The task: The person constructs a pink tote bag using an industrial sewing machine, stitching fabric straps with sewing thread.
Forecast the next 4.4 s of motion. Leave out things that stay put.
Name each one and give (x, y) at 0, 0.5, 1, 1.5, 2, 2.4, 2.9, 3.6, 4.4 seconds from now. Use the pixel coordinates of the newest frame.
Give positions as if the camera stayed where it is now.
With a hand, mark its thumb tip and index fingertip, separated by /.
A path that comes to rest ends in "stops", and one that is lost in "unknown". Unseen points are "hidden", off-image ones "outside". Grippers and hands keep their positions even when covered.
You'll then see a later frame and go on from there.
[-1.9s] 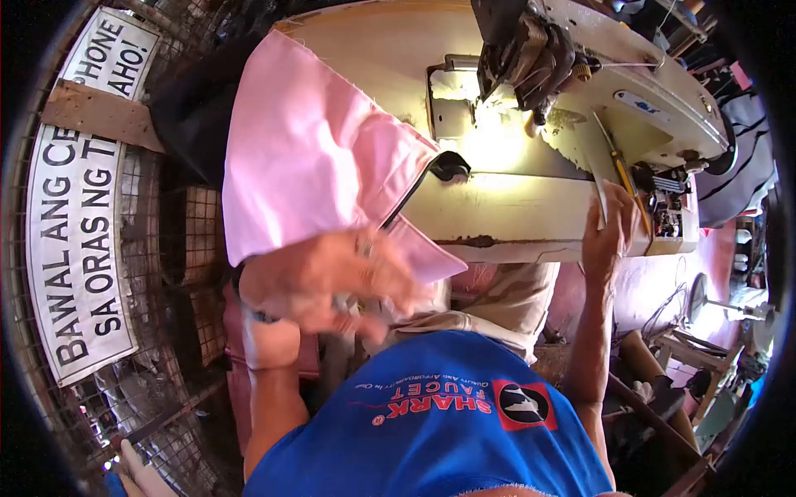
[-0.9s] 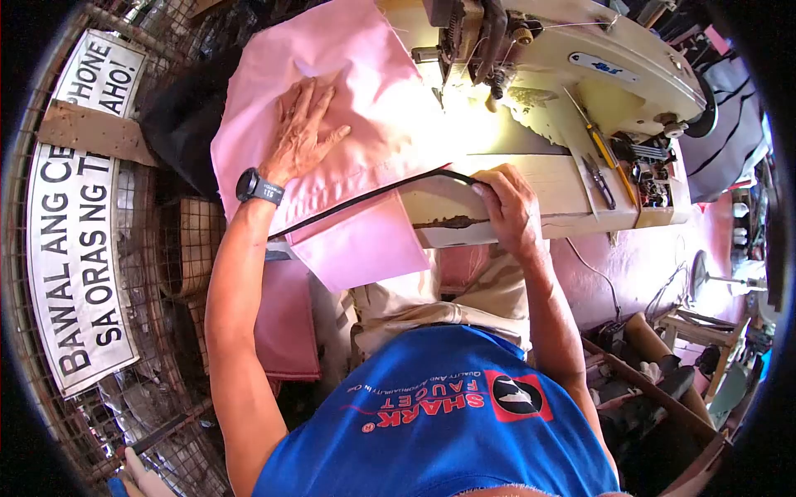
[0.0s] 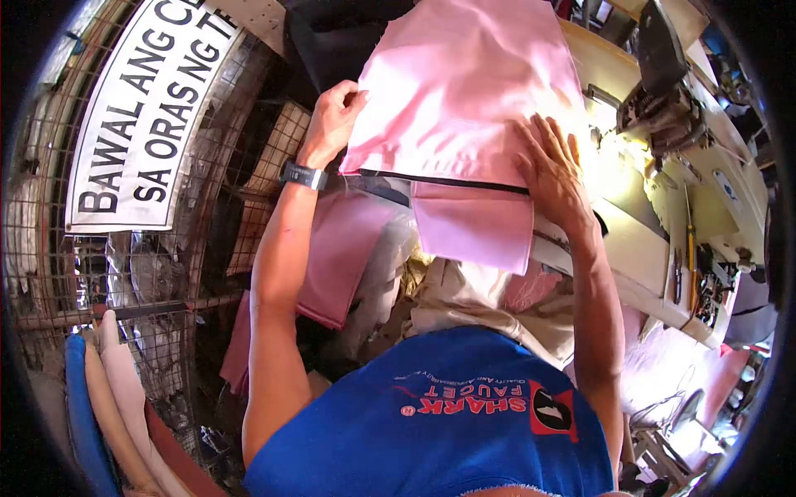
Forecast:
pink fabric bag panel with black zipper: (470, 109) (457, 121) (452, 126) (453, 131) (489, 140) (508, 147) (457, 157) (436, 154) (430, 160)
dark thread snips: (677, 276) (677, 276) (677, 276) (677, 276) (675, 270) (674, 265) (672, 258) (430, 227) (465, 192)
left hand: (369, 94)/(364, 98) (380, 183)/(377, 172) (354, 176)/(357, 174) (382, 188)/(380, 182) (386, 187)/(385, 186) (404, 213)/(400, 213) (407, 224)/(407, 220) (403, 222)/(401, 217) (390, 271)/(386, 255)
right hand: (517, 156)/(522, 120) (521, 159)/(524, 126) (521, 161)/(525, 127) (526, 161)/(526, 128) (679, 267)/(686, 258) (671, 268)/(682, 261) (674, 263)/(678, 251) (426, 240)/(438, 220) (449, 198)/(464, 181)

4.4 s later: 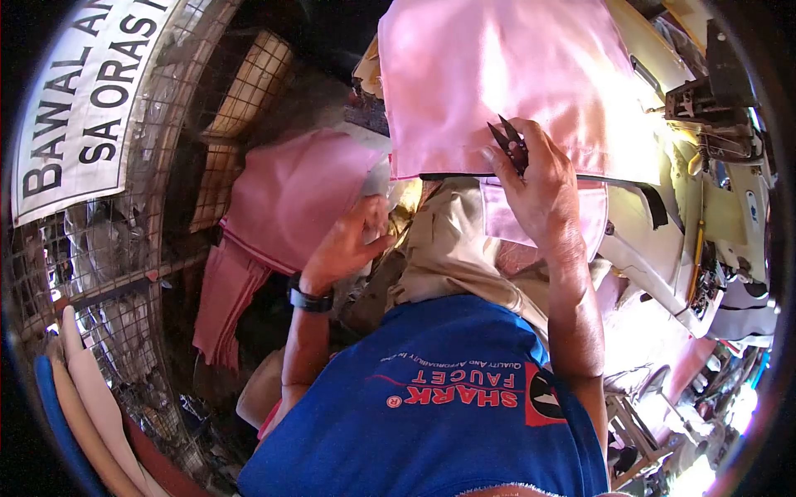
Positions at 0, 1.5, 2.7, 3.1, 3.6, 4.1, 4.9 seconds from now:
pink fabric bag panel with black zipper: (510, 99) (483, 97) (489, 98) (491, 80) (520, 75) (548, 79) (557, 65)
dark thread snips: (511, 145) (421, 167) (456, 150) (583, 202) (684, 247) (685, 259) (685, 259)
left hand: (395, 231)/(390, 211) (369, 185)/(357, 140) (389, 201)/(403, 207) (376, 181)/(394, 167) (403, 177)/(399, 144) (381, 17)/outside (529, 75)/(535, 35)
right hand: (488, 150)/(508, 131) (423, 178)/(409, 141) (448, 153)/(451, 126) (568, 199)/(586, 163) (678, 247)/(691, 243) (584, 222)/(615, 176) (636, 204)/(639, 191)

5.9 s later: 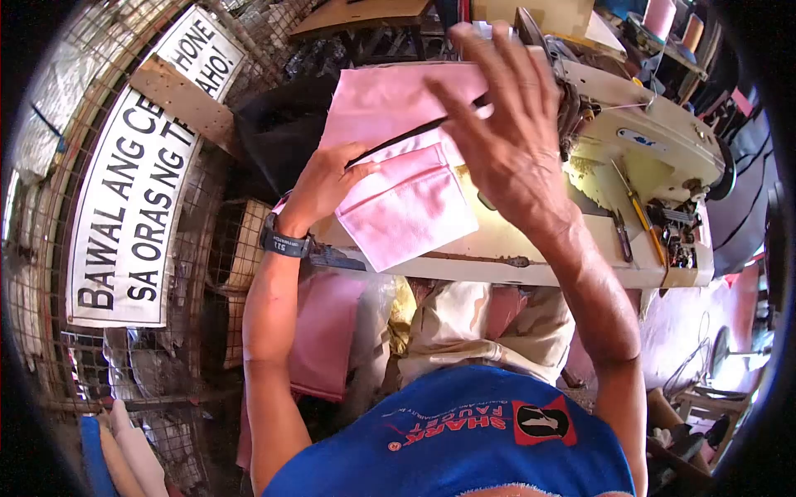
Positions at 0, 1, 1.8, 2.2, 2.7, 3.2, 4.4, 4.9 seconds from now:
pink fabric bag panel with black zipper: (400, 155) (408, 142) (404, 169) (377, 285) (341, 121) (400, 136) (417, 156) (430, 160)
left hand: (376, 164)/(375, 151) (324, 196)/(313, 189) (294, 244)/(284, 224) (248, 377)/(246, 348) (179, 37)/(189, 3) (297, 202)/(302, 180) (349, 255)/(344, 212) (433, 190)/(425, 152)
right hand: (465, 124)/(439, 84) (398, 198)/(404, 170) (465, 227)/(461, 207) (502, 378)/(507, 366) outside (432, 206)/(419, 185) (449, 250)/(442, 215) (431, 285)/(436, 231)

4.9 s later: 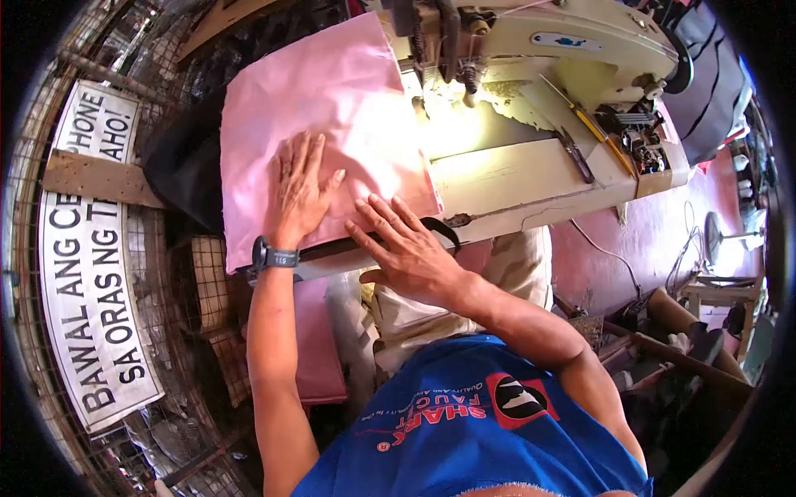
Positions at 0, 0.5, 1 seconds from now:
left hand: (338, 174)/(317, 136) (324, 190)/(301, 153) (324, 189)/(302, 153)
right hand: (366, 278)/(348, 222) (435, 117)/(440, 111) (445, 121)/(439, 113)

